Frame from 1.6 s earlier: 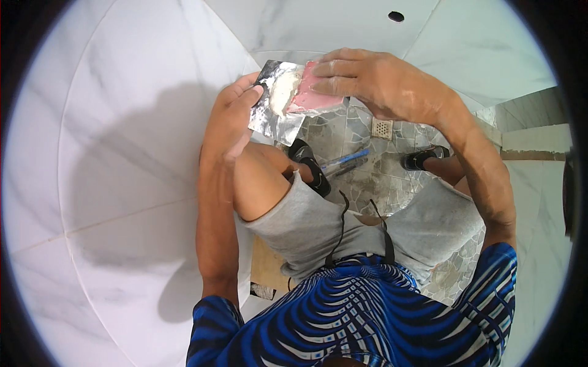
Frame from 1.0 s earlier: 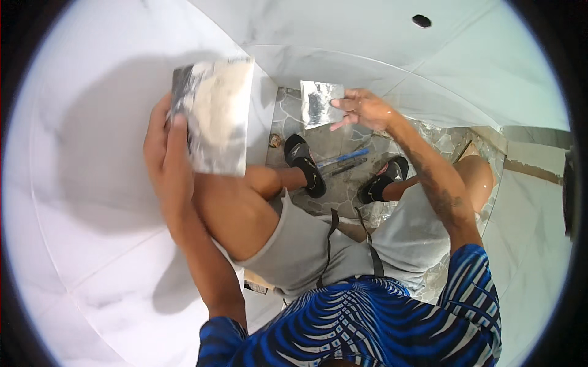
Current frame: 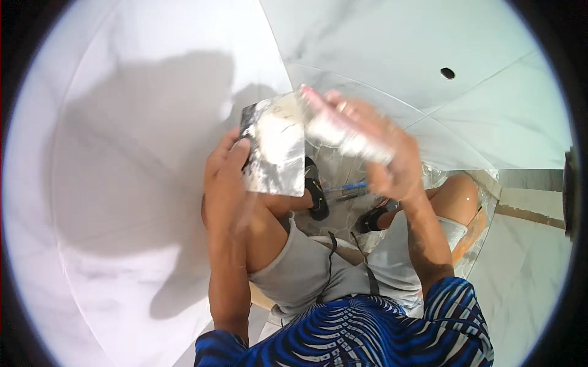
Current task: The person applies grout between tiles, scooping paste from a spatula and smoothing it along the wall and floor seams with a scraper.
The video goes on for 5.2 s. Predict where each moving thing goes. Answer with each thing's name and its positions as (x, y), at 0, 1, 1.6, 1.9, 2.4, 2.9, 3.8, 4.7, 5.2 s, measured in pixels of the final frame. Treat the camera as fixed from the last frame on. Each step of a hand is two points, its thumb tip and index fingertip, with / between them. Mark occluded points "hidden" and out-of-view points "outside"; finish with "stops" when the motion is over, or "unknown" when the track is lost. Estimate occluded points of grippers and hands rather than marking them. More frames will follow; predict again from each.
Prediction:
wide metal spatula with grout: (274, 145) (249, 123) (275, 171) (275, 163) (282, 166) (282, 166) (286, 169) (276, 175) (283, 172)
small pink scraper: (342, 127) (347, 129) (310, 124) (304, 122) (308, 122) (307, 131) (290, 151) (290, 154) (306, 137)
left hand: (244, 143)/(251, 128) (225, 117)/(229, 99) (246, 173)/(248, 156) (249, 168)/(250, 155) (258, 174)/(259, 157) (257, 176)/(257, 160) (263, 178)/(259, 166) (256, 183)/(252, 170) (257, 181)/(251, 168)
right hand: (354, 143)/(342, 105) (375, 145)/(351, 121) (310, 126)/(310, 130) (304, 121)/(306, 126) (313, 125)/(313, 127) (308, 130)/(307, 135) (289, 146)/(295, 151) (293, 151)/(299, 155) (306, 141)/(309, 137)

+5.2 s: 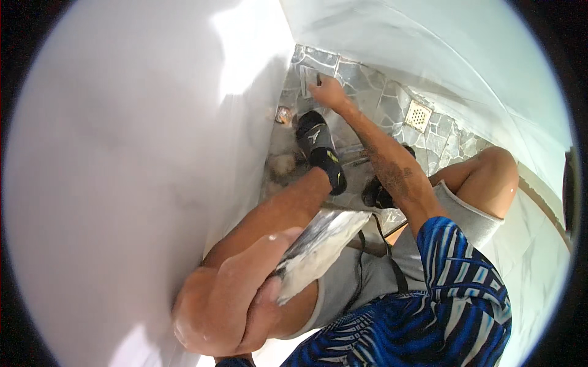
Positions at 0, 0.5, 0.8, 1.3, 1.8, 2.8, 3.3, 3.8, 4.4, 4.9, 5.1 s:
wide metal spatula with grout: (316, 249) (324, 263) (326, 257) (303, 244) (276, 221) (192, 248) (225, 229) (182, 249) (192, 220) (161, 211) (177, 206)
small pink scraper: (310, 82) (299, 52) (292, 83) (306, 101) (422, 97) (380, 99) (305, 61) (295, 58) (304, 57) (297, 110) (291, 99)
left hand: (271, 282)/(249, 243) (287, 276)/(265, 239) (293, 270)/(271, 231) (272, 267)/(258, 219) (224, 220)/(223, 173) (126, 330)/(82, 190) (130, 292)/(105, 169) (131, 301)/(97, 190) (110, 272)/(81, 175) (121, 280)/(89, 158) (121, 255)/(100, 156)
right hand: (309, 87)/(313, 81) (304, 61)/(296, 44) (301, 94)/(295, 84) (311, 108)/(307, 97) (439, 133)/(419, 89) (392, 114)/(391, 98) (312, 73)/(310, 66) (297, 73)/(296, 70) (304, 74)/(303, 66) (302, 118)/(297, 113) (300, 109)/(294, 102)

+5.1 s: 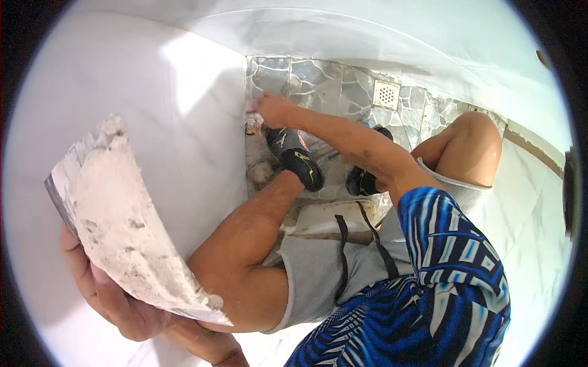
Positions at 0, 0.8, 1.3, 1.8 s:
wide metal spatula with grout: (124, 225) (123, 255) (168, 189) (323, 188)
small pink scraper: (253, 108) (254, 62) (284, 82) (510, 161)
left hand: (87, 255)/(78, 200) (87, 284)/(71, 229) (103, 237)/(95, 187) (250, 241)/(244, 127)
right hand: (264, 115)/(257, 110) (258, 73)/(253, 63) (284, 87)/(279, 78) (494, 197)/(501, 161)

